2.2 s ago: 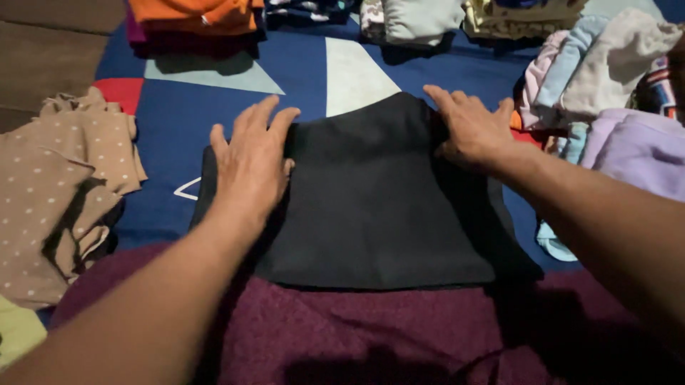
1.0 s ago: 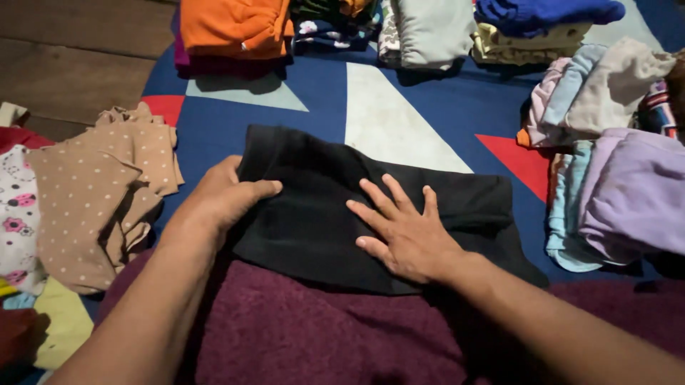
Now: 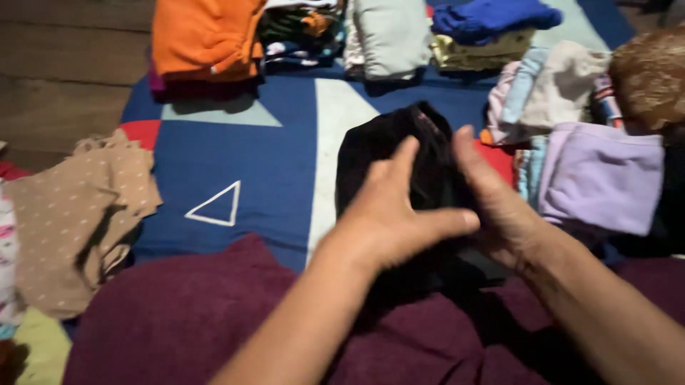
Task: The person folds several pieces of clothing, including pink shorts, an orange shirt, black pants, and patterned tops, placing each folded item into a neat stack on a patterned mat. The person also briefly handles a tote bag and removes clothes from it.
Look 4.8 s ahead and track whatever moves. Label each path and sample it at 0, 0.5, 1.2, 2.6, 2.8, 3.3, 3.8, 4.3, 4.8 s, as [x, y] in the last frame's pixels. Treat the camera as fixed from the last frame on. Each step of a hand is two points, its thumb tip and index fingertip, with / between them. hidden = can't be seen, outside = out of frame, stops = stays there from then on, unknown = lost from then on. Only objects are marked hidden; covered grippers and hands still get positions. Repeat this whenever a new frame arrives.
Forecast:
black pants: [412, 187] [429, 223] [399, 233] [317, 163] [273, 92] outside [171, 17] [194, 10] [194, 10]
tan polka-dot shirt: [59, 241] [59, 241] [59, 241] [59, 241] [59, 241] [59, 241] [59, 241] [59, 241] [73, 216]
left hand: [457, 224]/[402, 141] [403, 272]/[395, 212] [326, 203]/[304, 212] [284, 185]/[300, 198] [244, 169]/[251, 187] [264, 245]/[260, 197] [253, 256]/[263, 198] [258, 247]/[262, 200] [94, 246]/[94, 225]
right hand: [445, 158]/[410, 169] [477, 204]/[487, 156] [438, 211]/[448, 216] [353, 184]/[359, 163] [331, 124]/[338, 76] [241, 4]/outside [229, 1]/outside [243, 62]/[261, 33] [238, 233]/[235, 215]

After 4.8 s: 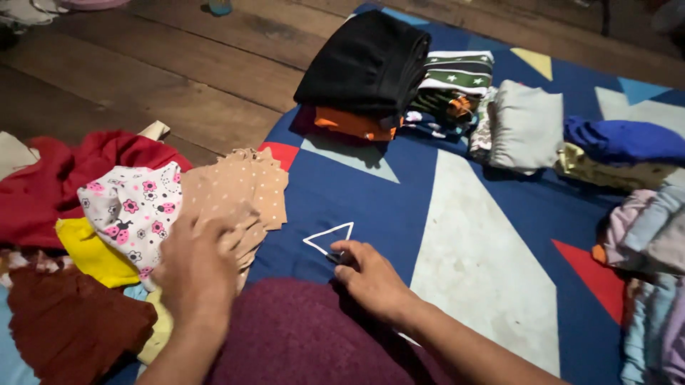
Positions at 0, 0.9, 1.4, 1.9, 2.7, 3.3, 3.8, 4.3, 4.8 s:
tan polka-dot shirt: [219, 219] [294, 149] [530, 238] [564, 229] [454, 237] [457, 204] [441, 211] [462, 233] [468, 256]
left hand: [221, 248]/[226, 229] [265, 93]/[287, 88] [368, 273]/[379, 252] [383, 178]/[373, 144] [352, 291]/[356, 260] [404, 152]/[375, 96] [399, 271]/[402, 244] [446, 308]/[449, 295] [313, 268]/[302, 255]
right hand: [338, 270]/[334, 250] [376, 245]/[394, 189] outside outside [547, 315]/[554, 297] [562, 297]/[560, 288] [503, 257]/[502, 221] [503, 327]/[484, 311] [659, 360]/[635, 353]

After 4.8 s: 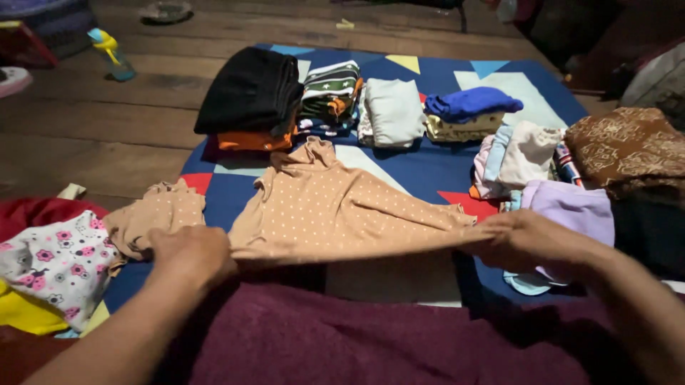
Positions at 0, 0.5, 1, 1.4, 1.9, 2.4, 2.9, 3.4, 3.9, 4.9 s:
tan polka-dot shirt: [342, 214] [370, 180] [382, 75] [355, 234] [362, 214] [353, 216] [352, 222] [355, 217] [360, 216] [357, 231]
left hand: [225, 259]/[216, 253] [220, 136]/[232, 139] [163, 36]/[178, 4] [211, 265]/[226, 254] [247, 239]/[229, 210] [232, 249]/[233, 243] [229, 252]/[237, 231] [236, 218]/[235, 212] [281, 168]/[264, 164] [240, 217]/[250, 214]
right hand: [480, 245]/[470, 248] [512, 131]/[488, 135] [559, 89]/[556, 65] [497, 266]/[477, 264] [474, 231]/[482, 211] [477, 256]/[466, 250] [479, 272]/[473, 242] [459, 240]/[464, 223] [430, 180]/[416, 159] [460, 218]/[450, 208]

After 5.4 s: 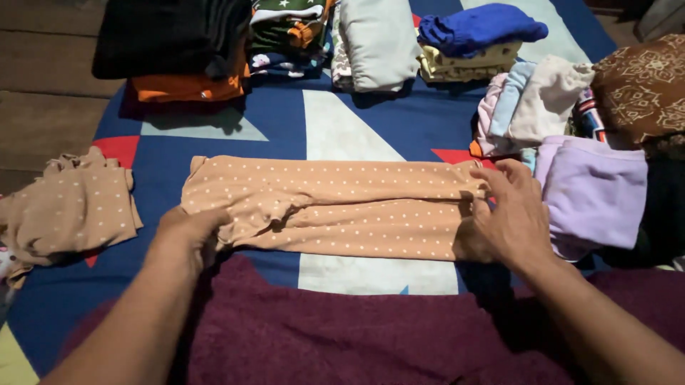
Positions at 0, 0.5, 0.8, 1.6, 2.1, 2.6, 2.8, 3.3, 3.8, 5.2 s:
tan polka-dot shirt: [342, 206] [404, 214] [398, 214] [445, 202] [434, 214] [430, 211] [435, 176] [419, 147] [435, 150] [435, 150]
tan polka-dot pants: [73, 206] [73, 206] [73, 206] [73, 206] [73, 206] [73, 206] [73, 206] [73, 206] [75, 188] [355, 262]
left hand: [232, 210]/[218, 204] [361, 217]/[349, 189] [317, 217]/[298, 209] [420, 242]/[403, 179] [359, 267]/[366, 244] [339, 273]/[348, 252] [325, 260]/[332, 242] [141, 251]/[146, 226] [135, 200]/[139, 191] [260, 279]/[248, 241]
right hand: [477, 205]/[476, 174] [412, 198]/[397, 213] [392, 222]/[392, 208] [408, 198]/[399, 201] [467, 212]/[470, 196] [455, 198]/[451, 206] [456, 161]/[444, 150] [436, 158]/[448, 131] [388, 201]/[395, 174] [467, 216]/[461, 166]

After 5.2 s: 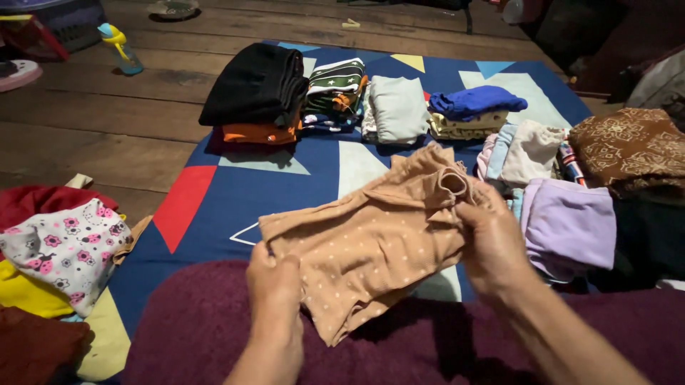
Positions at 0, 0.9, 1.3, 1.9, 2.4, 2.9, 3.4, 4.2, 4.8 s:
tan polka-dot pants: [369, 241] [362, 232] [374, 230] [378, 239] [400, 205] [364, 219] [395, 174] [342, 241] [320, 242]
left hand: [299, 256]/[290, 231] [365, 189]/[346, 172] [360, 191]/[365, 165] [363, 182]/[380, 152] [382, 167]/[370, 117] [379, 120]/[363, 113] [262, 111]/[218, 83] [213, 219]/[207, 189] [166, 221]/[165, 193]
right hand: [448, 205]/[445, 175] [394, 199]/[382, 178] [392, 204]/[385, 166] [408, 202]/[400, 166] [422, 121]/[413, 109] [367, 252]/[346, 247] [427, 221]/[417, 219] [460, 257]/[451, 255] [430, 227]/[418, 233]

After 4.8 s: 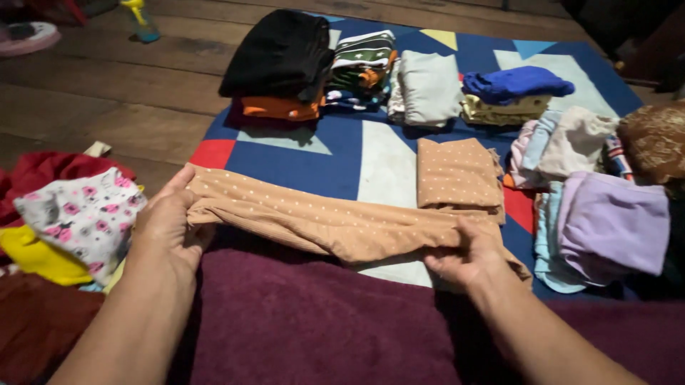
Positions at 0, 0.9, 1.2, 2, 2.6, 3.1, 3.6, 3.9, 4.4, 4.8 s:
tan polka-dot shirt: [459, 176] [459, 176] [459, 176] [459, 176] [459, 176] [459, 176] [462, 175] [465, 160] [381, 214] [384, 217]
tan polka-dot pants: [348, 228] [403, 219] [419, 222] [348, 217] [375, 219] [359, 219] [355, 227] [353, 227] [316, 224] [317, 224]
left hand: [194, 196]/[193, 167] [260, 214]/[265, 180] [275, 230]/[281, 191] [282, 224]/[284, 183] [335, 203]/[326, 159] [301, 200]/[268, 180] [292, 203]/[262, 189] [285, 201]/[258, 190] stops
right hand: [460, 220]/[445, 225] [559, 192]/[550, 190] [573, 181]/[571, 179] [326, 202]/[321, 207] [323, 223]/[330, 169] [346, 223]/[335, 198] [477, 186]/[480, 184] [492, 153]/[474, 154] [411, 219]/[400, 228] [407, 220]/[418, 208]

